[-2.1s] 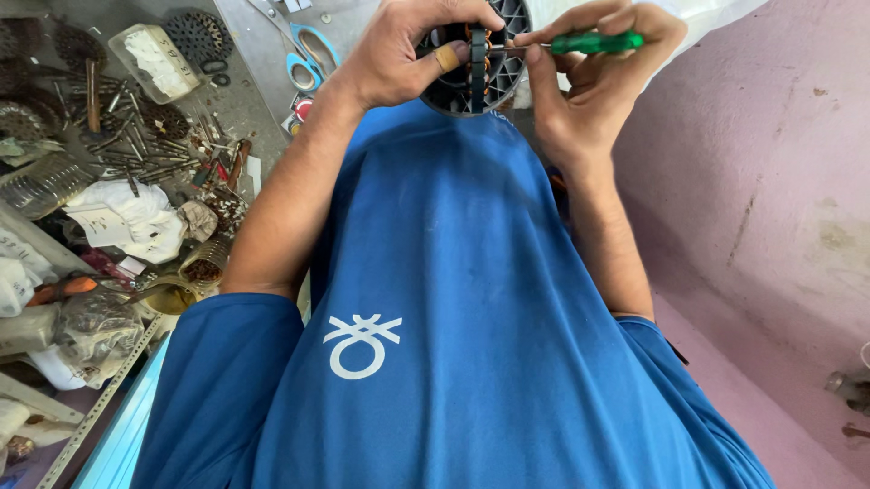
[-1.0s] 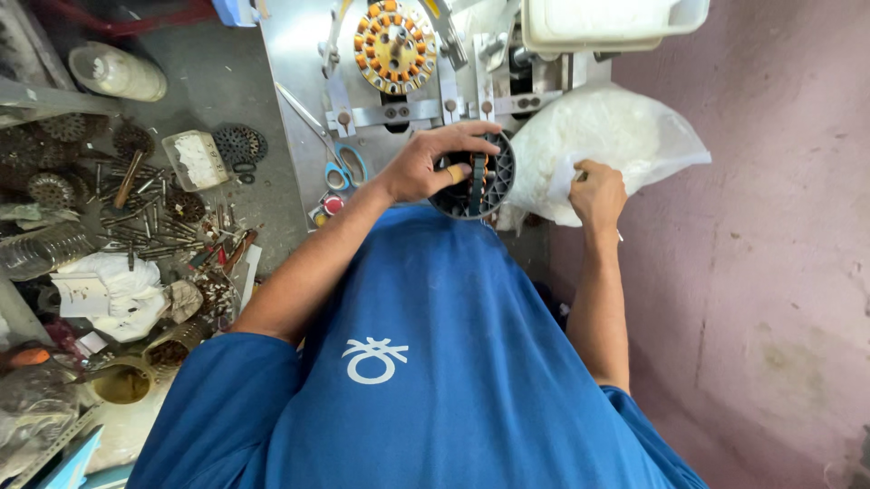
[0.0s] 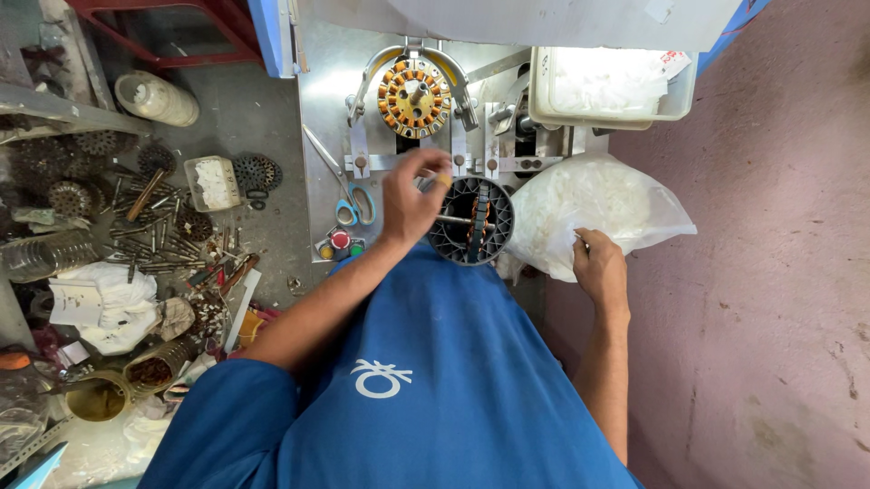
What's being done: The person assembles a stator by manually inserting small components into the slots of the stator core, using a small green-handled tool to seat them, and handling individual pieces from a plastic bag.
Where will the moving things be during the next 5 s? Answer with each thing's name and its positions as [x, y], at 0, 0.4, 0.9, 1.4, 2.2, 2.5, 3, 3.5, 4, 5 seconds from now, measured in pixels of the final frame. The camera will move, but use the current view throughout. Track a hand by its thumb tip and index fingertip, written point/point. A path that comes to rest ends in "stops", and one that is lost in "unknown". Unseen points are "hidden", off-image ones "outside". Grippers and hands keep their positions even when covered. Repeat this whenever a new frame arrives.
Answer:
green-handled screwdriver: [585, 246] [597, 254] [605, 271] [543, 260] [525, 265] [533, 275] [523, 277] [524, 266] [521, 266] [520, 250]
dark stator with copper windings and shaft: [478, 223] [478, 223] [478, 223] [478, 223] [478, 223] [478, 223] [478, 223] [508, 220] [505, 219] [494, 218]
small white insulation piece: hidden hidden [572, 261] [503, 237] [494, 247] [490, 252] [492, 244] [502, 233] [500, 232] hidden
left hand: [447, 168]/[449, 162] [431, 128]/[362, 100] [427, 128]/[369, 98] [498, 243]/[495, 228] [491, 244]/[489, 238] [486, 253]/[487, 243] [483, 248]/[487, 236] [484, 236]/[503, 218] [484, 238]/[502, 218] [485, 229]/[499, 217]
right hand: [579, 240]/[577, 230] [581, 241]/[584, 231] [580, 249]/[584, 244] [513, 236]/[518, 233] [502, 244]/[506, 240] [496, 254]/[498, 248] [498, 249]/[504, 244] [502, 237]/[510, 232] [501, 237]/[510, 232] [499, 238]/[498, 229]

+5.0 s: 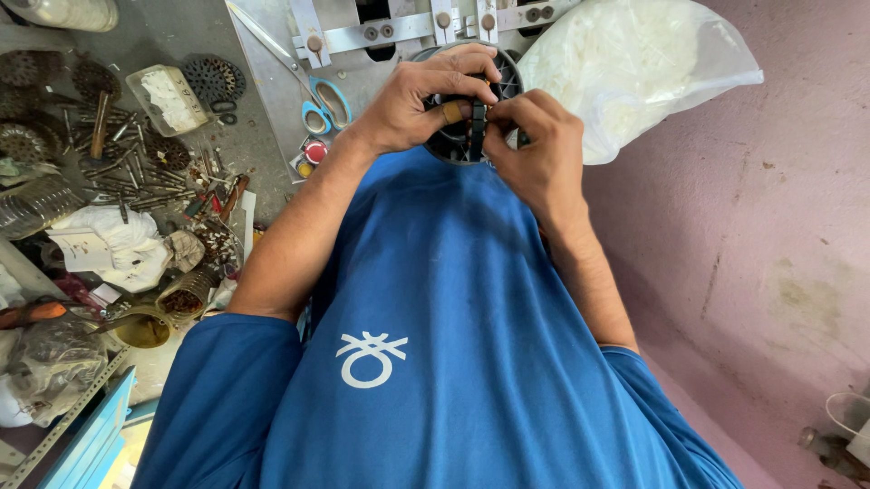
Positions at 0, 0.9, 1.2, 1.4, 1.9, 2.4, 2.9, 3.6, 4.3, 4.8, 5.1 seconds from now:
green-handled screwdriver: [522, 137] [537, 101] [537, 107] [539, 108] [541, 108] [544, 100] [548, 116] [563, 151] [519, 178] [533, 173] [535, 129]
dark stator with copper windings and shaft: [478, 117] [463, 119] [459, 119] [460, 118] [469, 125] [470, 124] [474, 116] [488, 117] [498, 123] [494, 127] [490, 124]
left hand: [474, 115]/[491, 96] [469, 125]/[487, 92] [469, 121]/[488, 87] [471, 120]/[489, 86] [470, 133]/[495, 93] [473, 135]/[494, 93] [460, 115]/[490, 74] [491, 157]/[515, 63] [473, 126]/[508, 91] [482, 131]/[503, 98] [472, 123]/[503, 89]
right hand: [493, 125]/[492, 113] [485, 114]/[496, 101] [488, 117]/[497, 101] [490, 119]/[496, 98] [498, 119]/[500, 101] [491, 118]/[503, 99] [540, 117]/[563, 77] [527, 140]/[597, 133] [509, 161]/[537, 189] [513, 154]/[547, 182] [518, 126]/[552, 124]

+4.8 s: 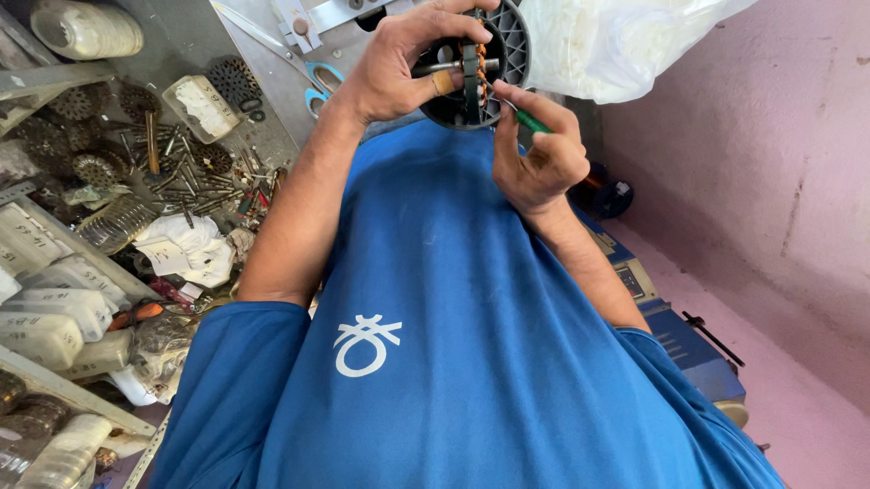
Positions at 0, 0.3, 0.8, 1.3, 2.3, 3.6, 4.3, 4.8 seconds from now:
green-handled screwdriver: [527, 120] [521, 66] [541, 41] [544, 91] [625, 29] [539, 168] [525, 138] [520, 140]
dark stator with copper windings and shaft: [472, 75] [470, 71] [472, 79] [473, 74] [458, 76] [438, 73] [450, 97] [457, 100]
small white insulation piece: hidden hidden hidden hidden hidden [471, 146] [478, 98] [481, 94]
left hand: [470, 80]/[484, 37] [459, 74]/[483, 26] [472, 78]/[485, 40] [462, 71]/[485, 27] [429, 70]/[455, 23] [464, 153]/[461, 139] [438, 102]/[469, 47] [459, 101]/[473, 77]
right hand: [504, 101]/[542, 128] [503, 67]/[537, 56] [521, 47]/[558, 29] [521, 85]/[550, 90] [609, 19]/[606, 8] [480, 150]/[485, 136] [483, 103]/[490, 94] [485, 101]/[492, 96]

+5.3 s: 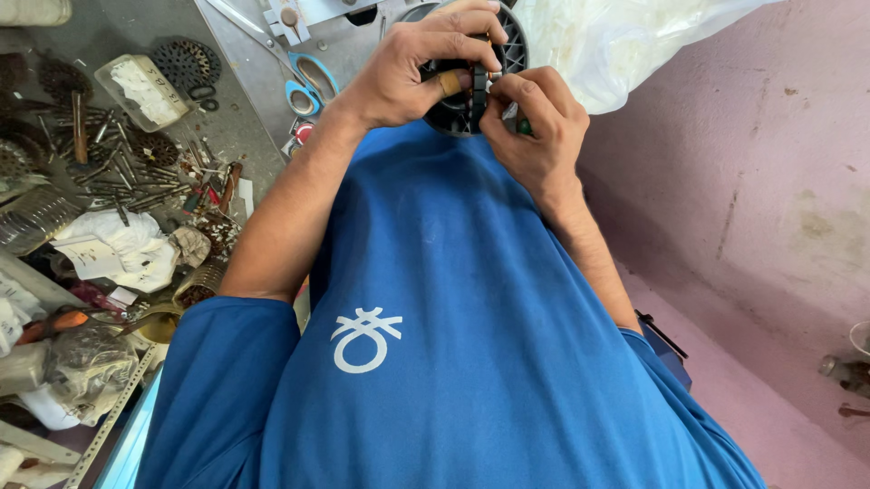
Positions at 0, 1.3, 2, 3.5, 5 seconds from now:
green-handled screwdriver: [522, 125] [541, 75] [524, 71] [565, 113] [577, 64]
dark stator with copper windings and shaft: [478, 88] [463, 98] [447, 98] [463, 77] [470, 84]
left hand: [468, 84]/[491, 64] [459, 100]/[485, 60] [439, 101]/[470, 53] [491, 126]/[483, 3] [457, 77]/[482, 52]
right hand: [495, 94]/[497, 82] [481, 90]/[492, 77] [466, 95]/[477, 77] [525, 105]/[614, 104] [538, 62]/[605, 52]

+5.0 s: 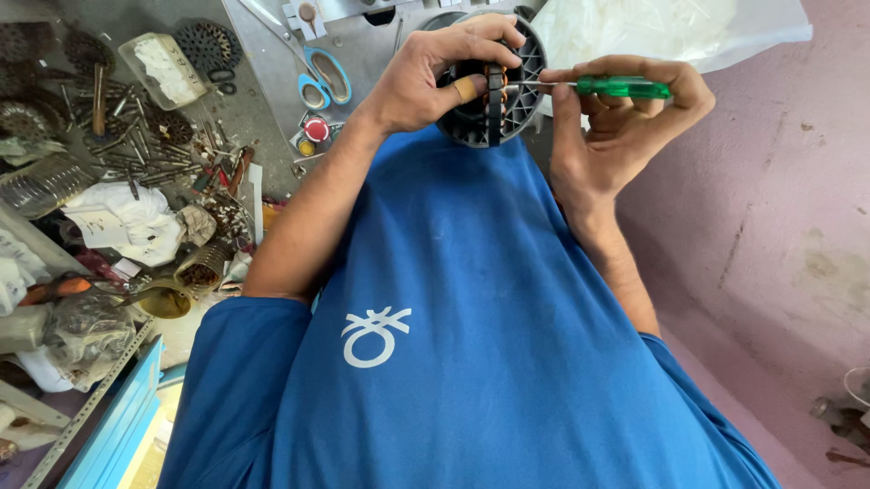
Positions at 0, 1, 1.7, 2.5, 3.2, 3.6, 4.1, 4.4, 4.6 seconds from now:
green-handled screwdriver: [605, 86] [667, 82] [614, 66] [662, 106] [568, 128] [577, 130] [558, 140] [557, 134] [558, 131]
dark stator with copper windings and shaft: [495, 95] [483, 80] [472, 89] [476, 72] [480, 54] [480, 54] [480, 54] [499, 100] [501, 102]
small white insulation piece: hidden hidden hidden [615, 83] [516, 127] [521, 111] [512, 112] [517, 101] [517, 97]
left hand: [482, 87]/[510, 65] [455, 48]/outside [480, 84]/[479, 25] [519, 99]/[520, 61] [498, 123]/[516, 106] [514, 116]/[513, 103] [506, 122]/[508, 87] [483, 117]/[513, 53] [476, 105]/[513, 63]
right hand: [565, 79]/[635, 76] [654, 73]/[647, 54] [597, 57]/[598, 45] [618, 82]/[635, 70] [534, 111]/[541, 107] [532, 110]/[537, 102] [522, 109]/[534, 102] [521, 106]/[530, 97] [522, 101]/[531, 95]

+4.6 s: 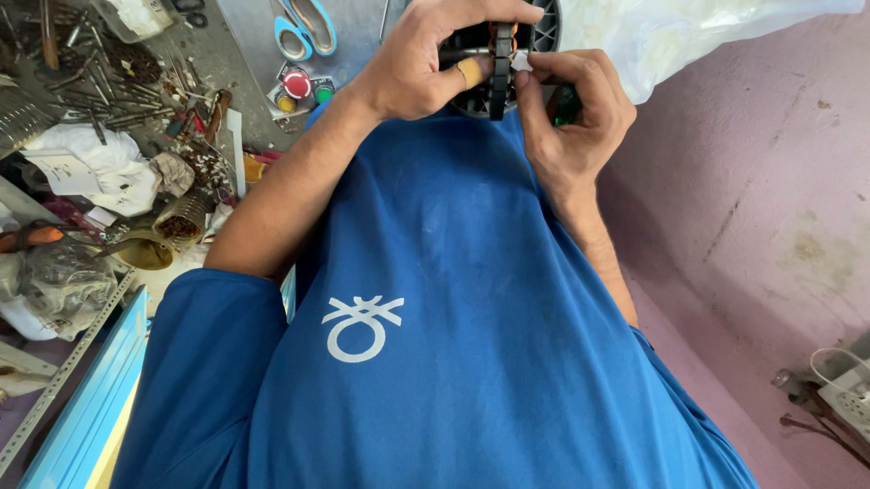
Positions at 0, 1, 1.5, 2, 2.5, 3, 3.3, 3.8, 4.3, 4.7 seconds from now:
green-handled screwdriver: [564, 105] [547, 93] [565, 63] [565, 41] [549, 46] [552, 49] [573, 53] [562, 62] [547, 63] [605, 46]
dark stator with copper windings and shaft: [502, 65] [498, 65] [491, 70] [485, 74] [484, 67] [474, 72] [483, 60] [495, 54] [487, 60] [488, 54]
left hand: [473, 67]/[520, 18] [488, 56]/[508, 37] [486, 65]/[509, 29] [483, 76]/[504, 28] [471, 89]/[504, 6] [488, 127]/outside [492, 112]/outside [472, 59]/outside [467, 69]/[516, 12] [482, 117]/outside
right hand: [525, 66]/[537, 60] [525, 67]/[518, 56] [515, 73]/[520, 59] [502, 62]/[518, 47] [510, 64]/[514, 44] [490, 66]/[503, 43] [532, 36]/[549, 0] [505, 52]/[520, 42] [498, 63]/[513, 60] [613, 36]/outside

